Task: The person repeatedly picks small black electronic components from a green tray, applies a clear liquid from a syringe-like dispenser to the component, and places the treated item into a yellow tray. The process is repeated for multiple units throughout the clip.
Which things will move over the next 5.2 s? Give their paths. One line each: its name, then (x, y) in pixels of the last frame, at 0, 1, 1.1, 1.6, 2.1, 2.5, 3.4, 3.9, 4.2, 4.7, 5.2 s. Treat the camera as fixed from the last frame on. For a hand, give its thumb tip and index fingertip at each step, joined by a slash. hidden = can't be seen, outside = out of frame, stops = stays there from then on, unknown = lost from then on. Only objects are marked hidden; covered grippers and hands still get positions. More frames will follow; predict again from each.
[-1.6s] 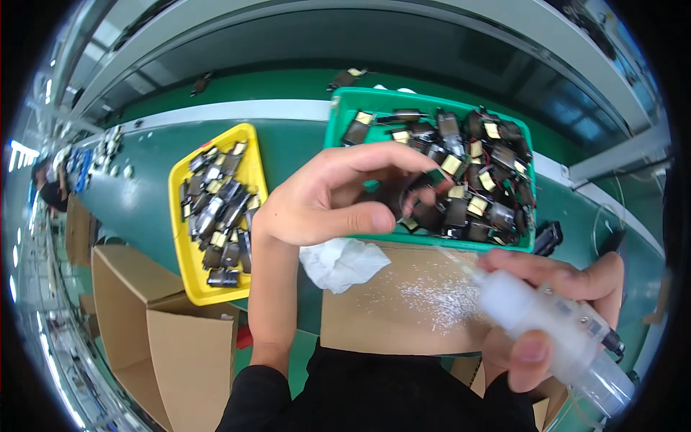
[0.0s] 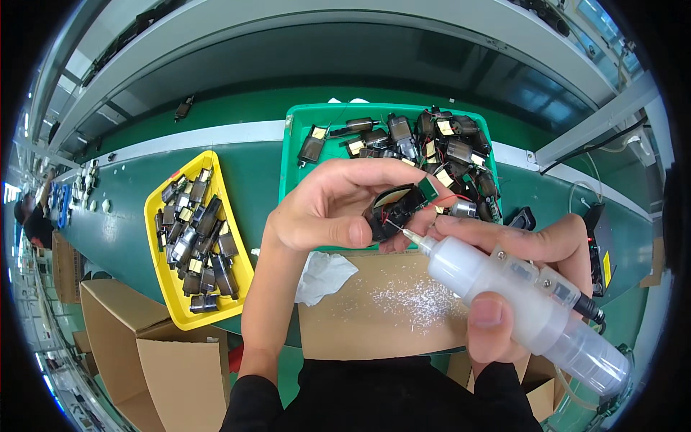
syringe-like liquid dispenser: (524, 306) (497, 324) (491, 328) (495, 327) (493, 327) (495, 330) (496, 331) (519, 328) (530, 319) (548, 313) (552, 301)
black electronic component with wires: (397, 208) (374, 224) (373, 224) (369, 227) (366, 232) (366, 234) (366, 235) (239, 197) (229, 202) (215, 209) (215, 209)
black electronic component with wires: hidden hidden hidden hidden hidden hidden hidden (321, 234) (321, 234) (307, 177) (353, 137)
left hand: (357, 237)/(419, 187) (362, 288)/(417, 200) (359, 286)/(416, 201) (356, 292)/(415, 207) (363, 292)/(414, 218) (365, 291)/(414, 220) (361, 292)/(413, 223) (268, 219)/(271, 164) (245, 201)/(246, 174) (317, 189)/(319, 158) (340, 133)/(359, 109)
right hand: (483, 304)/(523, 239) (435, 329)/(486, 251) (432, 330)/(476, 255) (430, 338)/(463, 269) (429, 340)/(474, 266) (424, 342)/(499, 269) (435, 348)/(509, 261) (502, 328)/(546, 247) (520, 309)/(553, 241) (535, 303)/(561, 242) (535, 288)/(556, 230)

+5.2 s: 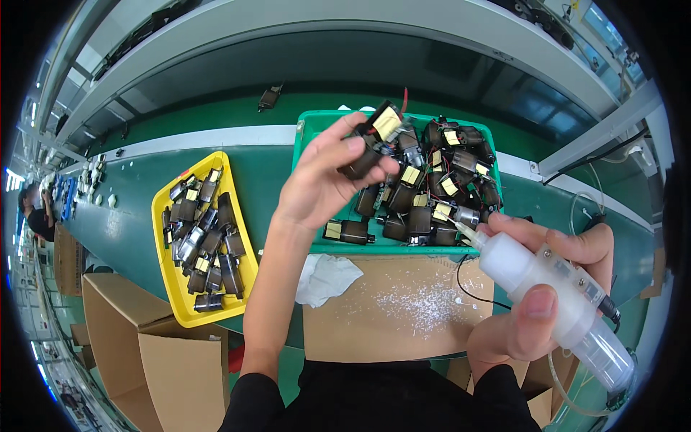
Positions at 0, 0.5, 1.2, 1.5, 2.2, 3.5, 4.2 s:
syringe-like liquid dispenser: (553, 300) (540, 291) (520, 298) (515, 300) (501, 319) (497, 321) (489, 325)
black electronic component with wires: (370, 143) (398, 174) (414, 211) (411, 214) (394, 227) (384, 238) (374, 237)
left hand: (356, 139)/(374, 117) (384, 156)/(442, 148) (387, 228)/(437, 183) (385, 240)/(437, 186) (383, 284)/(426, 208) (379, 293)/(425, 229) (368, 290)/(421, 222)
right hand: (537, 285)/(557, 235) (528, 274)/(546, 230) (487, 294)/(530, 234) (478, 298)/(522, 242) (453, 322)/(509, 257) (450, 330)/(510, 261) (469, 337)/(517, 256)

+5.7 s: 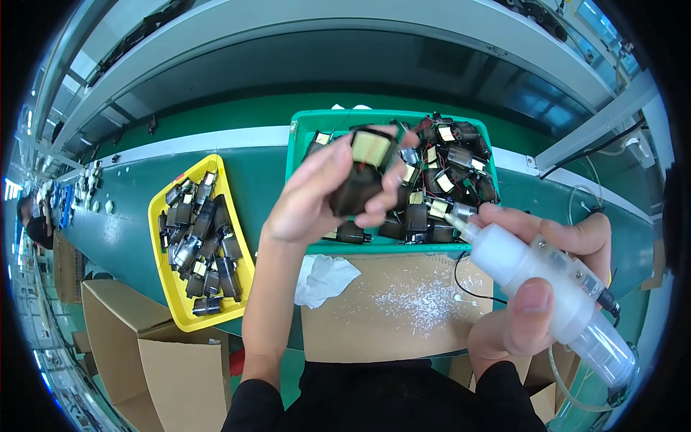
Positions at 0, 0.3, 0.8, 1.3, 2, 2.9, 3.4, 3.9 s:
syringe-like liquid dispenser: (551, 295) (513, 304) (497, 308) (491, 325) (488, 324) (489, 324) (490, 324) (521, 319)
black electronic component with wires: (364, 171) (384, 213) (383, 218) (375, 226) (368, 232) (365, 236) (365, 236) (210, 203)
left hand: (340, 138)/(404, 133) (357, 222)/(415, 180) (367, 252)/(412, 181) (353, 280)/(411, 198) (355, 290)/(403, 208) (352, 297)/(404, 220) (351, 293)/(404, 217) (229, 210)/(224, 172)
right hand: (532, 283)/(548, 228) (477, 316)/(520, 240) (434, 314)/(492, 244) (422, 325)/(451, 268) (442, 310)/(432, 252) (424, 332)/(484, 263) (433, 337)/(495, 260) (484, 316)/(527, 247)

